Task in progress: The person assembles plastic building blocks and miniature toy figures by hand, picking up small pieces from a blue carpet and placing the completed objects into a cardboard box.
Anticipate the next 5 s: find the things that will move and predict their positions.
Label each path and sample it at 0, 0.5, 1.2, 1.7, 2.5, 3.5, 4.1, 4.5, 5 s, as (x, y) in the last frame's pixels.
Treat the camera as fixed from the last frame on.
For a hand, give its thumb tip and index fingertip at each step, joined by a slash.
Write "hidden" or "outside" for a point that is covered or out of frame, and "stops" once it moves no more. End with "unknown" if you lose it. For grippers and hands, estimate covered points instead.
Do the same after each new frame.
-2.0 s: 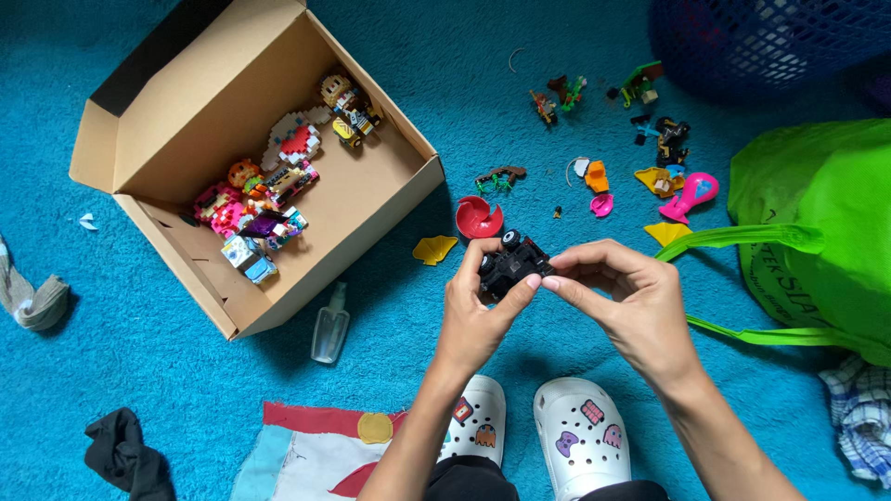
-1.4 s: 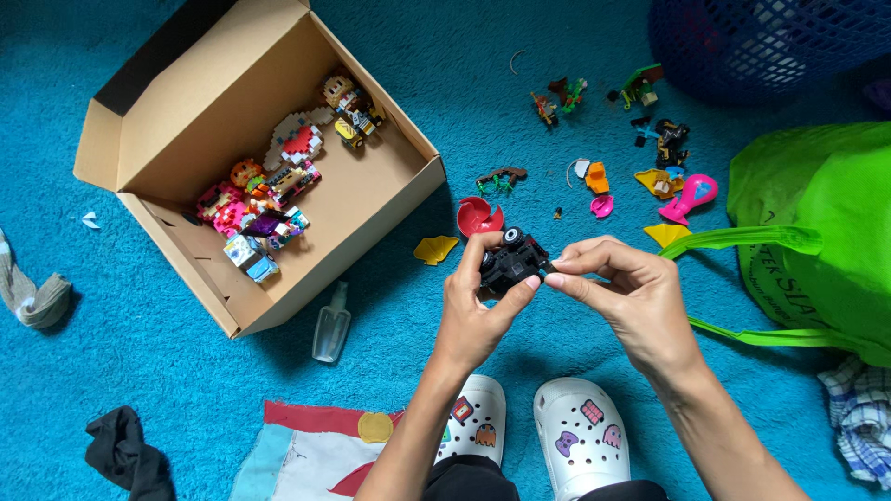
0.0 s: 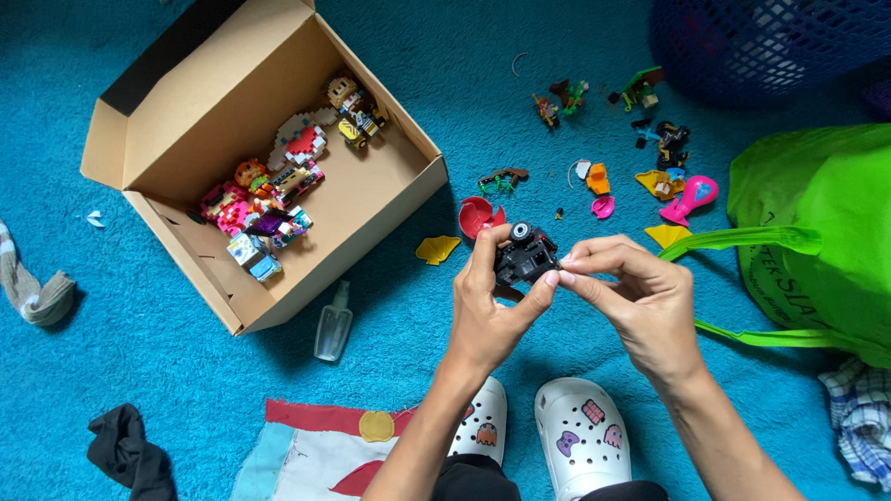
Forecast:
black building-block toy car: (525, 259) (521, 261) (513, 264) (523, 270) (521, 272) (515, 250) (525, 216) stops
left hand: (559, 277)/(525, 238) (559, 279)/(519, 239) (547, 277)/(514, 257) (519, 253)/(524, 265) (534, 281)/(515, 268) (530, 256)/(513, 248) (536, 217)/(526, 215) (532, 210)/(520, 211) (535, 209)/(525, 211)
right hand: (568, 284)/(570, 269) (565, 285)/(569, 270) (563, 284)/(560, 262) (569, 269)/(561, 252) (566, 236)/(557, 230) (551, 259)/(545, 246) (612, 176)/(610, 173) (637, 135)/(639, 126) (640, 133)/(637, 126)

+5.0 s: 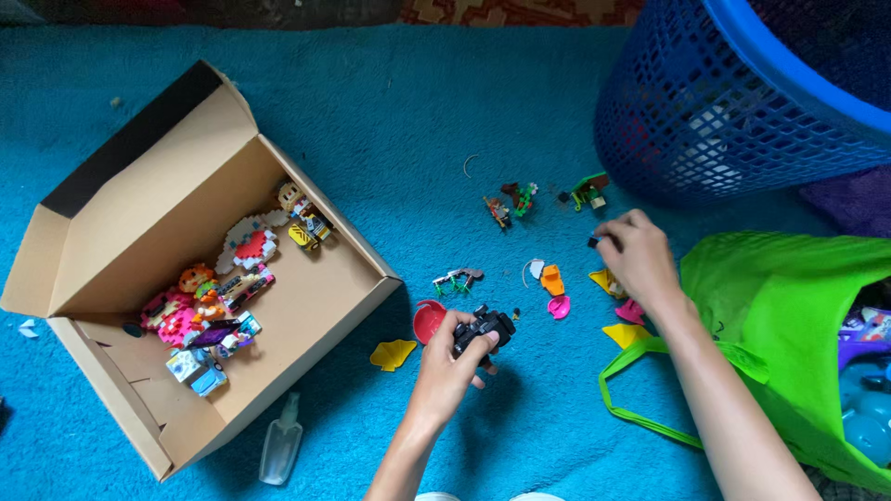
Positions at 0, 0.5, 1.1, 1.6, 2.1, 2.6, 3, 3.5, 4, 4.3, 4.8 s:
small square black block: (593, 244) (562, 279) (542, 284) (537, 294) (532, 305) (525, 319) (526, 335) (528, 343) (546, 331) (535, 339) (516, 347)
narrow black block piece: hidden hidden (544, 300) (513, 286) stops
left hand: (492, 335)/(484, 331) (488, 335)/(482, 320) (491, 331)/(478, 310) (505, 342)/(478, 306) (517, 351)/(480, 309) (520, 358)/(479, 317) (522, 358)/(495, 333) (522, 362)/(495, 334) (447, 323)/(489, 334) (453, 327)/(496, 336) (469, 334)/(481, 346)
right hand: (600, 240)/(597, 231) (573, 255)/(557, 252) (558, 280)/(544, 282) (520, 290)/(516, 285) (554, 303)/(545, 283) (540, 333)/(532, 305) (545, 345)/(538, 322) (546, 358)/(549, 291) (557, 349)/(558, 307) (548, 353)/(541, 330) (525, 363)/(539, 317)

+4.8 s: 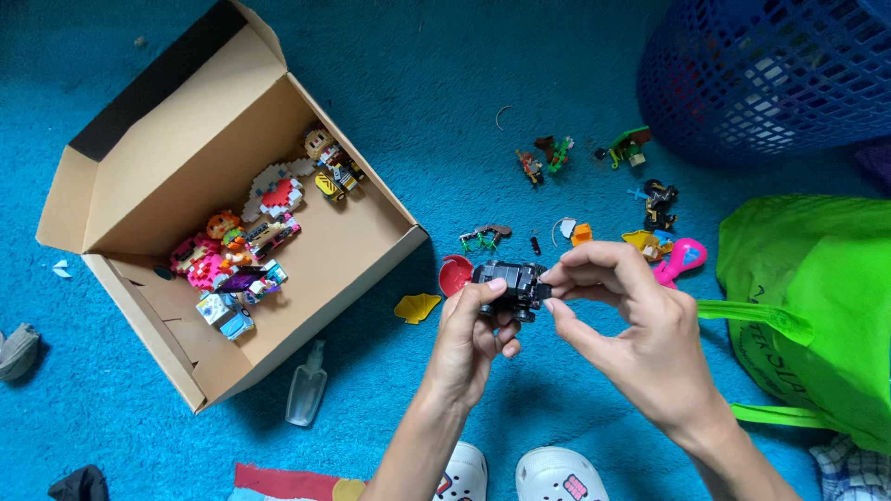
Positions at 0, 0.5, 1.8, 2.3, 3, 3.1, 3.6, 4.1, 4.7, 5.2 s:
black building-block toy car: (510, 289) (507, 289) (502, 281) (508, 284) (488, 269) (484, 268) (481, 267) (491, 283) (501, 310) (508, 323)
small dark block piece: (600, 153) (600, 153) (600, 153) (600, 153) (600, 153) (599, 156) (593, 165) (559, 261) (537, 304) (532, 320)
left hand: (493, 282)/(503, 296) (495, 283)/(505, 295) (466, 257)/(511, 276) (479, 264)/(515, 284) (452, 246)/(487, 267) (447, 240)/(479, 273) (445, 244)/(481, 268) (456, 256)/(499, 281) (469, 275)/(510, 310) (484, 283)/(513, 324)
right hand: (552, 309)/(569, 262) (547, 305)/(563, 267) (560, 297)/(573, 248) (529, 285)/(536, 262) (564, 210)/(572, 188) (585, 179)/(591, 150) (594, 172)/(593, 163) (573, 271)/(564, 246) (557, 315)/(551, 295) (556, 334)/(543, 314)

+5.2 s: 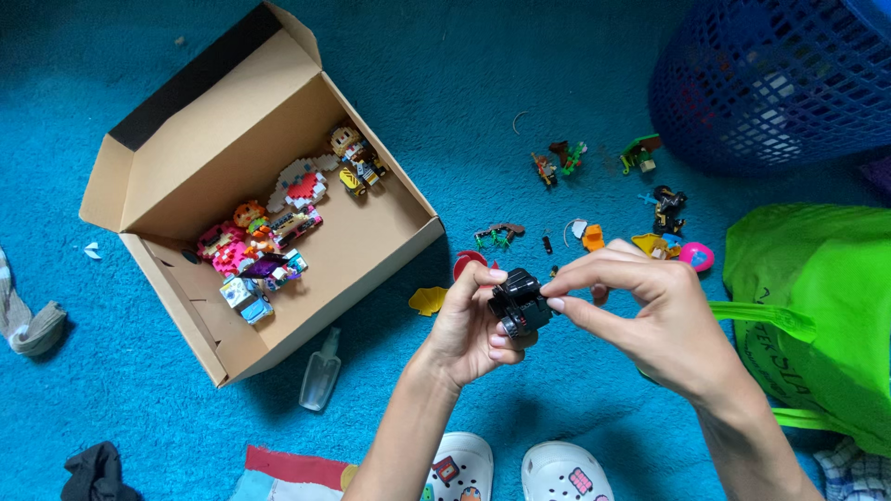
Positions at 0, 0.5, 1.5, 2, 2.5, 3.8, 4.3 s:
black building-block toy car: (519, 302) (517, 303) (491, 299) (475, 268) (474, 250) (485, 276) (480, 266)
narrow black block piece: (547, 244) (547, 244) (547, 244) (547, 244) (547, 244) (557, 277) (558, 277)
tiny yellow and black piece: (554, 271) (554, 271) (554, 271) (529, 287) (525, 296) stops
orange plastic toy piece: (593, 238) (593, 238) (593, 238) (593, 238) (581, 215) (586, 227) (586, 227)
left hand: (497, 266)/(524, 305) (497, 268)/(518, 303) (457, 284)/(502, 280) (439, 254)/(477, 267) (453, 250)/(474, 262) (447, 273)/(496, 266) (455, 257)/(481, 265)
right hand: (564, 311)/(553, 292) (554, 311)/(567, 273) (573, 275)/(576, 269) (525, 291)/(528, 282) (552, 240)/(558, 221) (571, 280)/(555, 267) (568, 273)/(549, 268)

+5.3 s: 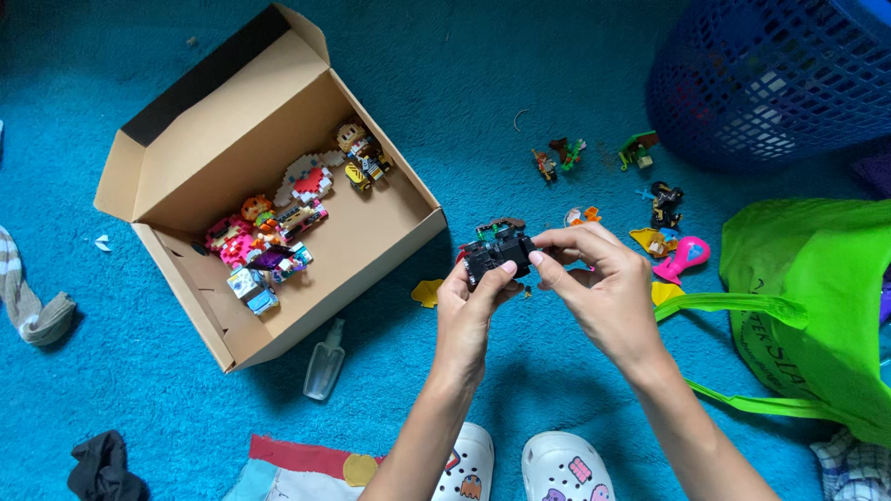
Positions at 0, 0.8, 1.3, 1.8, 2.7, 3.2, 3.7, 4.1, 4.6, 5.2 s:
black building-block toy car: (498, 257) (511, 257) (516, 260) (519, 260) (523, 267) stops
narrow black block piece: (537, 252) (566, 256) (567, 255) (569, 262) (560, 265) (555, 270) hidden hidden hidden hidden
left hand: (507, 264)/(509, 254) (519, 268)/(516, 256) (528, 272)/(522, 261) (530, 273)/(523, 259) (535, 281)/(531, 270) (536, 284)/(532, 271) (536, 282)/(529, 272) (538, 286)/(530, 275) (535, 280)/(533, 269) (529, 277)/(531, 268)
right hand: (538, 258)/(536, 243) (576, 275)/(576, 237) (576, 276)/(575, 250) (579, 274)/(583, 249) (565, 292)/(596, 196) (560, 296)/(591, 186) (557, 301)/(564, 198) (558, 298)/(568, 198) (556, 304)/(582, 191) (560, 296)/(586, 194)

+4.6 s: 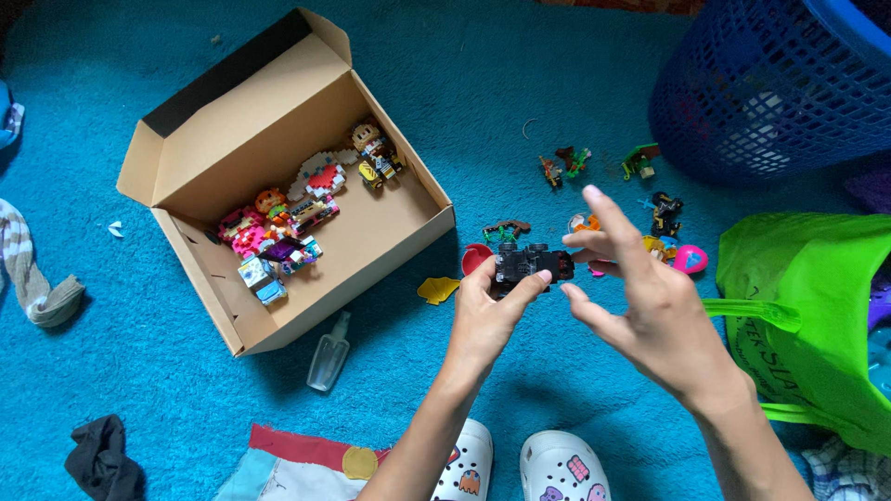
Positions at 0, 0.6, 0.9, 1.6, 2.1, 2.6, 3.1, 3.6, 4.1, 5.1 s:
black building-block toy car: (533, 267) (531, 265) (516, 261) (329, 223) (317, 195) (335, 205) (338, 223) stops
tiny yellow and black piece: hidden hidden hidden (535, 272) (535, 272) (535, 272) (535, 272) (535, 272) (514, 290) hidden
left hand: (544, 275)/(542, 266) (539, 273)/(539, 266) (520, 268)/(523, 264) (318, 225)/(329, 232) (304, 197)/(290, 198) (254, 229)/(229, 220) (256, 229)/(228, 217) (435, 293)/(437, 255) (520, 279)/(516, 256) (576, 268)/(575, 257)
right hand: (566, 295)/(596, 188) (570, 288)/(598, 192) (541, 296)/(576, 184) (326, 249)/(279, 187) (315, 205)/(287, 175) (343, 211)/(320, 189) (335, 216)/(314, 191) (585, 196)/(576, 192) (526, 299)/(522, 281) (637, 203)/(662, 214)

